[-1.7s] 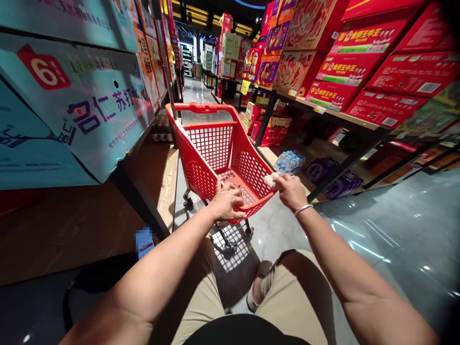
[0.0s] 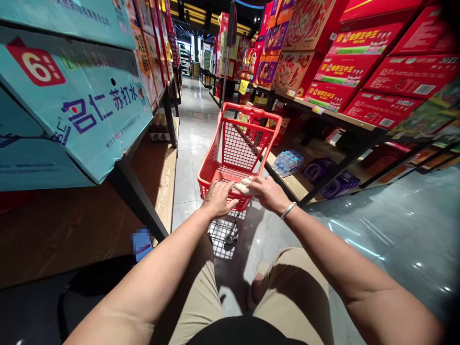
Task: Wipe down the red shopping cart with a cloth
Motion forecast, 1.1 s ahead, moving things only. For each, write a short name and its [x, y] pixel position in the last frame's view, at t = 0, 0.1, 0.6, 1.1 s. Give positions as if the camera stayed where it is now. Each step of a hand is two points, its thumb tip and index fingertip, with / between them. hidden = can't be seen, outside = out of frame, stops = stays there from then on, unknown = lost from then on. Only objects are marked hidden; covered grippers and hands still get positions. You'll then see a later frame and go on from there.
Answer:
beige cleaning cloth: [244, 186] [251, 173] [244, 184] [250, 172]
left hand: [237, 200]/[235, 184] [237, 200]/[234, 183] [241, 204]/[241, 197] [236, 201]/[236, 202]
right hand: [253, 189]/[245, 186] [261, 177]/[253, 175] [247, 200]/[237, 191] [256, 188]/[248, 176]

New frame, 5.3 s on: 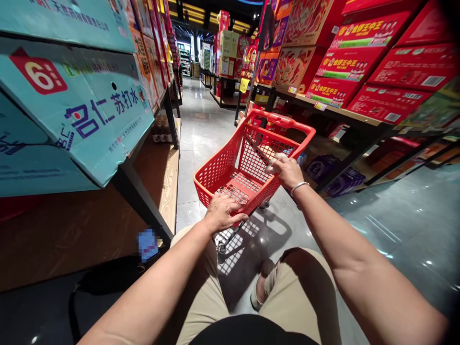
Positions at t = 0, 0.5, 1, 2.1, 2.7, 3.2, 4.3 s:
red shopping cart: [246, 171] [256, 166] [259, 166] [245, 167] [238, 171] stops
beige cleaning cloth: hidden [250, 172] [275, 165] [245, 168] [269, 162] [274, 164] [270, 182]
left hand: [247, 215]/[240, 213] [237, 190]/[234, 188] [233, 187]/[230, 187] [223, 179]/[221, 179] [221, 182]/[220, 183] [216, 183]/[216, 184] [214, 187]/[219, 184]

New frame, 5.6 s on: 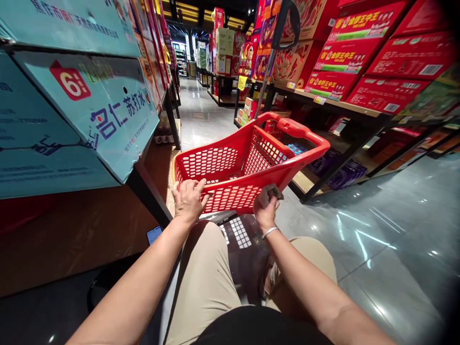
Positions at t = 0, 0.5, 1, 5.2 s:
beige cleaning cloth: [270, 194] [247, 204] [220, 216] hidden
left hand: [206, 193]/[205, 180] [203, 197]/[201, 183] [212, 192]/[207, 183] [216, 191]/[221, 190]

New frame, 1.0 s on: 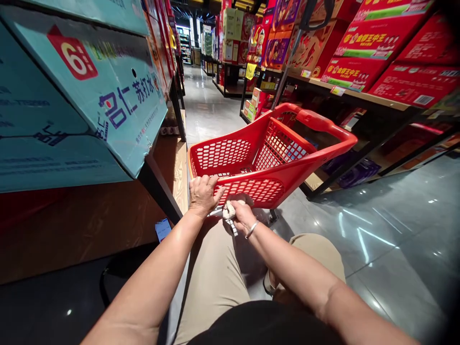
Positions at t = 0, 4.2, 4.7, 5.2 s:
red shopping cart: [260, 160] [248, 159] [264, 157] [268, 161]
beige cleaning cloth: [231, 213] hidden [305, 160] [322, 152]
left hand: [223, 188]/[218, 178] [229, 187]/[232, 185] [226, 179]/[227, 181] [221, 169]/[223, 167]
right hand: [228, 197]/[230, 201] [287, 176]/[289, 178] [318, 150]/[308, 151] [336, 159]/[318, 155]

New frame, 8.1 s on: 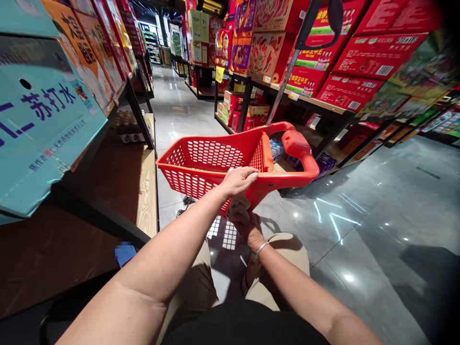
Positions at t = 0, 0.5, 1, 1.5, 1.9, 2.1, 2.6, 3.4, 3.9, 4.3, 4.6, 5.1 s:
red shopping cart: [237, 168] [237, 169] [238, 169] [236, 173] [239, 174] [238, 172] [236, 174] [234, 175] [230, 173] [226, 175] [228, 175] [230, 177]
beige cleaning cloth: [239, 208] [257, 192] [263, 200] [273, 211] [263, 216] [276, 210] [330, 184] [293, 179] [254, 175] [252, 172] [249, 170] [290, 154]
left hand: [257, 174]/[260, 175] [256, 174]/[259, 175] [256, 175]/[258, 176] [251, 178]/[254, 178] [250, 178]/[253, 178] [249, 178]/[252, 178] [246, 179]/[250, 180] [243, 184]/[241, 184] [238, 186]/[238, 185] [231, 191]/[229, 189] [227, 191]/[226, 188] [231, 194]/[237, 180]
right hand: [246, 223]/[235, 220] [254, 213]/[244, 209] unknown

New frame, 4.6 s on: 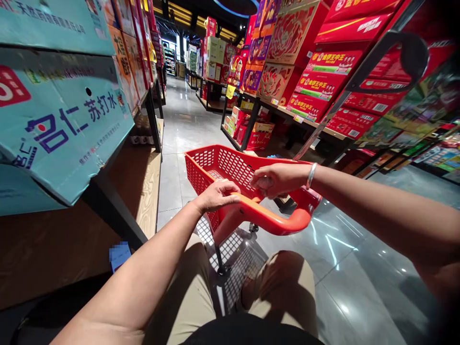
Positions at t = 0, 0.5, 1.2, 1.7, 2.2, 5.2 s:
red shopping cart: [243, 185] [247, 187] [257, 188] [261, 187] [263, 187] [267, 186]
beige cleaning cloth: [263, 182] [301, 171] [313, 170] [306, 181] hidden hidden
left hand: [242, 200]/[238, 197] [248, 202]/[252, 190] [269, 236]/[260, 212] [265, 228]/[254, 206] [258, 221]/[250, 203] [252, 203]/[244, 196]
right hand: [267, 196]/[253, 188] [308, 179]/[305, 164] [318, 178]/[317, 174] [311, 201]/[311, 187] unknown

